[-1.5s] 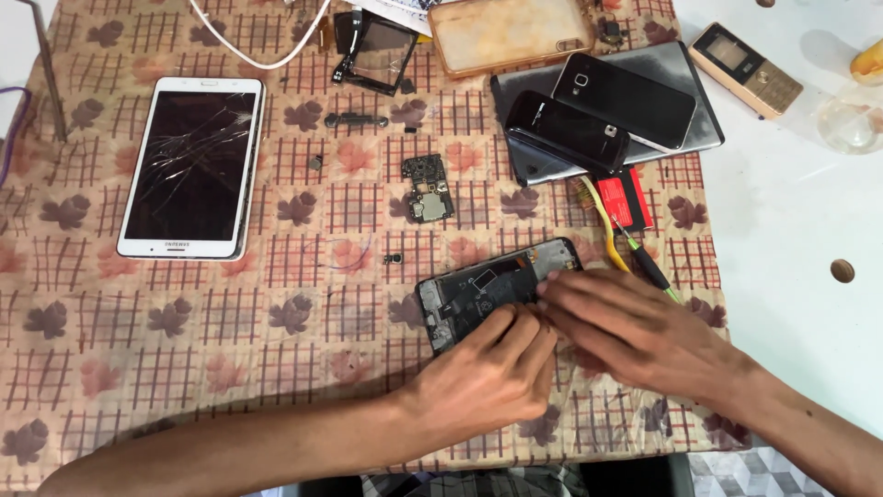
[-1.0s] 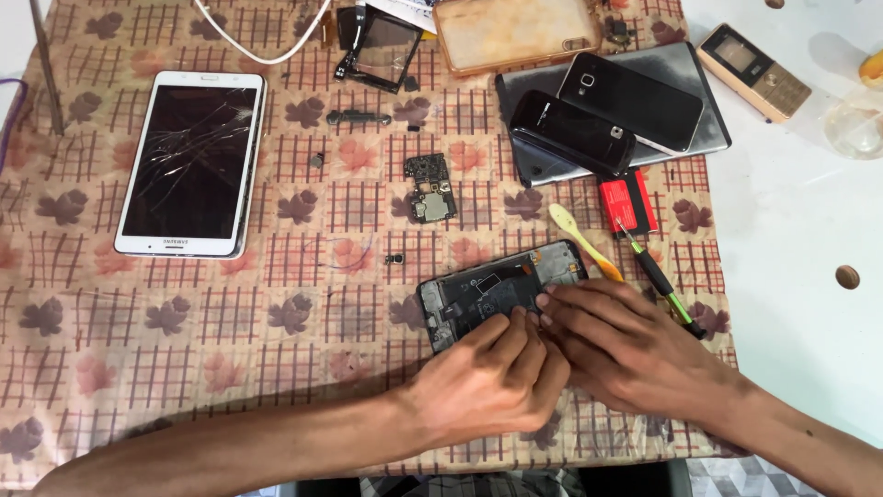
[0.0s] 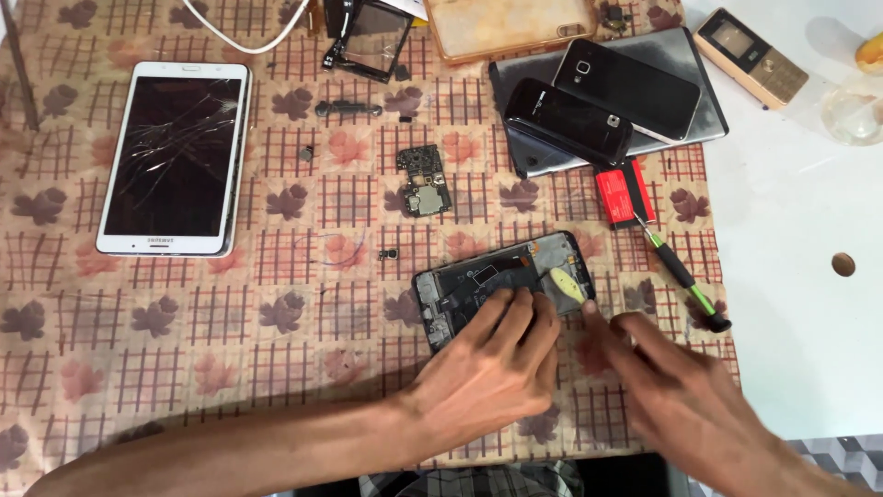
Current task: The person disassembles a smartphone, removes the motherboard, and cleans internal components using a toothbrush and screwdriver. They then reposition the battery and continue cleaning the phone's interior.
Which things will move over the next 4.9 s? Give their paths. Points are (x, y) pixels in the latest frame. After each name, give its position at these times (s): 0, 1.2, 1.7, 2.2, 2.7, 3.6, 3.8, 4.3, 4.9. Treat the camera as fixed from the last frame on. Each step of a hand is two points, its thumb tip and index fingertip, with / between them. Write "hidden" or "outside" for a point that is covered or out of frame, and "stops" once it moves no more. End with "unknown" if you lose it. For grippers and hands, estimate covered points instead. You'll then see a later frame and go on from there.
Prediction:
yellow toothbrush: (582, 301) (575, 321) (566, 307) (572, 255) (582, 271) (557, 293) (570, 324) (569, 314) (614, 284)
left hand: (510, 348)/(517, 331) (510, 331)/(526, 315) (508, 340)/(520, 325) (504, 346)/(524, 330) (509, 346)/(539, 325) (515, 337)/(541, 318) (521, 337)/(534, 318) (514, 334)/(524, 319) (515, 285)/(523, 256)
right hand: (661, 384)/(588, 322) (651, 398)/(585, 360) (635, 382)/(572, 316) (629, 338)/(588, 263) (644, 347)/(599, 286) (628, 382)/(576, 315) (641, 403)/(583, 358) (635, 398)/(575, 344) (611, 281)/(595, 229)

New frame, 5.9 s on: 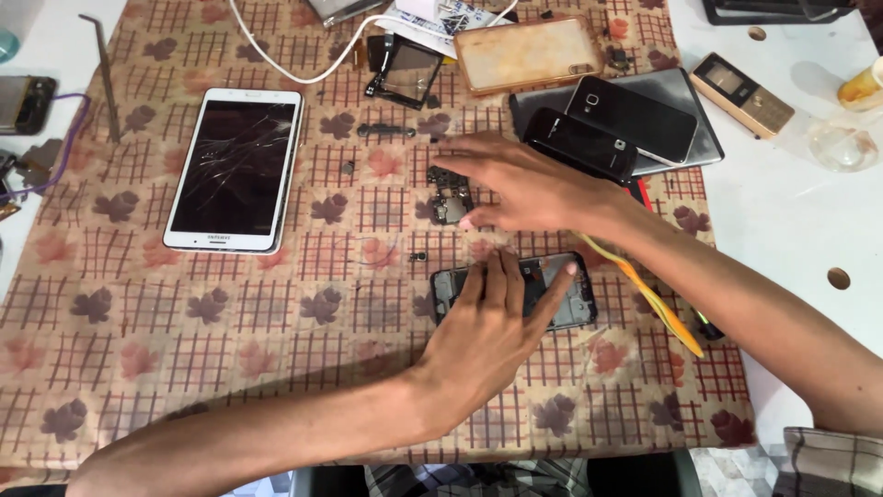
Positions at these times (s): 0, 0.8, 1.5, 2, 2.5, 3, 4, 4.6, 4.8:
phone motherboard: (450, 196) (577, 294) (567, 294) (572, 297) (584, 295) (548, 312) (600, 286) (578, 298) (573, 299)
left hand: (499, 319)/(565, 267) (512, 323)/(499, 265) (518, 336)/(504, 265) (514, 334)/(507, 267) (510, 334)/(504, 269) (507, 331)/(508, 265) (515, 333)/(508, 265) stops
right hand: (469, 225)/(436, 158) (594, 338)/(581, 271) (589, 337)/(570, 272) (586, 339)/(565, 274) (604, 342)/(551, 281) (569, 354)/(534, 265) (603, 270)/(594, 265) (601, 338)/(557, 272) (594, 340)/(553, 280)

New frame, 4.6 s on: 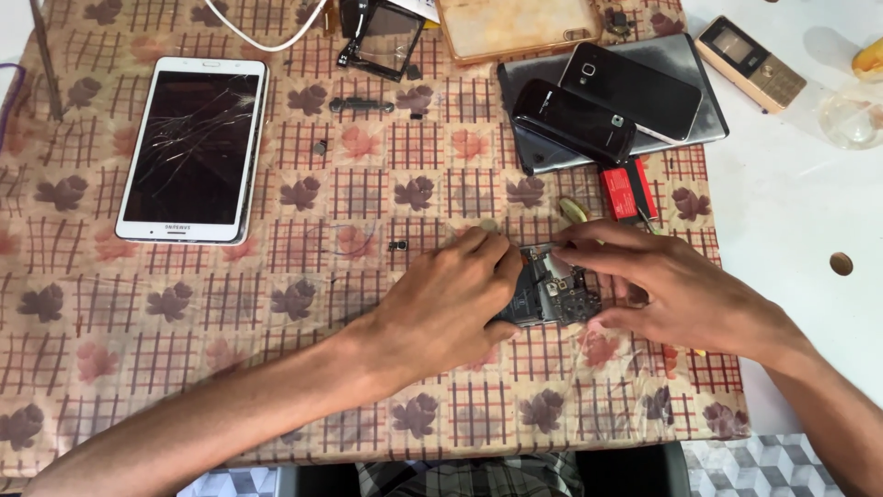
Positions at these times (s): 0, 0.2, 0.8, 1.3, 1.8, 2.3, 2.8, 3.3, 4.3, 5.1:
opened smartphone chassis: (513, 290) (514, 288) (514, 288) (515, 288) (499, 286) stops
small black camera module: (397, 246) (397, 246) (397, 246) (397, 246) (397, 246) (397, 246) (397, 246) (397, 246) (575, 285) (559, 278)
left hand: (503, 323)/(499, 252) (507, 326)/(498, 252) (503, 324)/(498, 257) (504, 326)/(498, 254) (503, 306)/(523, 287) (512, 313)/(542, 302) (515, 324)/(526, 311) (523, 318)/(536, 308) (515, 325)/(521, 313) (519, 314)/(533, 305)
right hand: (592, 326)/(548, 258) (585, 329)/(544, 266) (583, 327)/(555, 274) (584, 326)/(551, 282) (578, 318)/(558, 286) (604, 290)/(571, 285) (600, 281)/(584, 276) (450, 254)/(439, 253) (590, 294)/(578, 283) (575, 281)/(568, 271)

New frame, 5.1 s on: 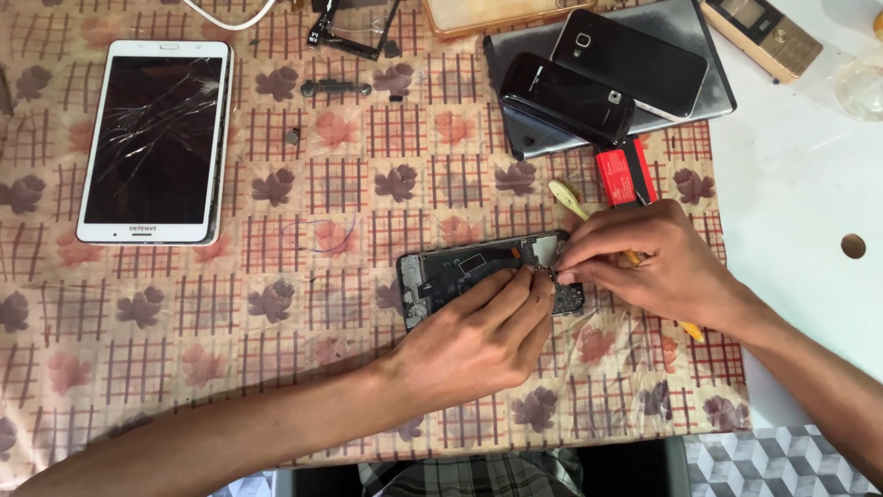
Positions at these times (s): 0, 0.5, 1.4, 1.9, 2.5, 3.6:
left hand: (513, 310)/(528, 301) (519, 315)/(538, 295) (515, 322)/(541, 294) (513, 320)/(543, 275) (509, 319)/(542, 278) (526, 326)/(523, 263)
right hand: (572, 275)/(564, 265) (571, 275)/(566, 269) (578, 274)/(570, 274) (607, 279)/(578, 289) (602, 276)/(577, 285) (574, 293)/(563, 280)

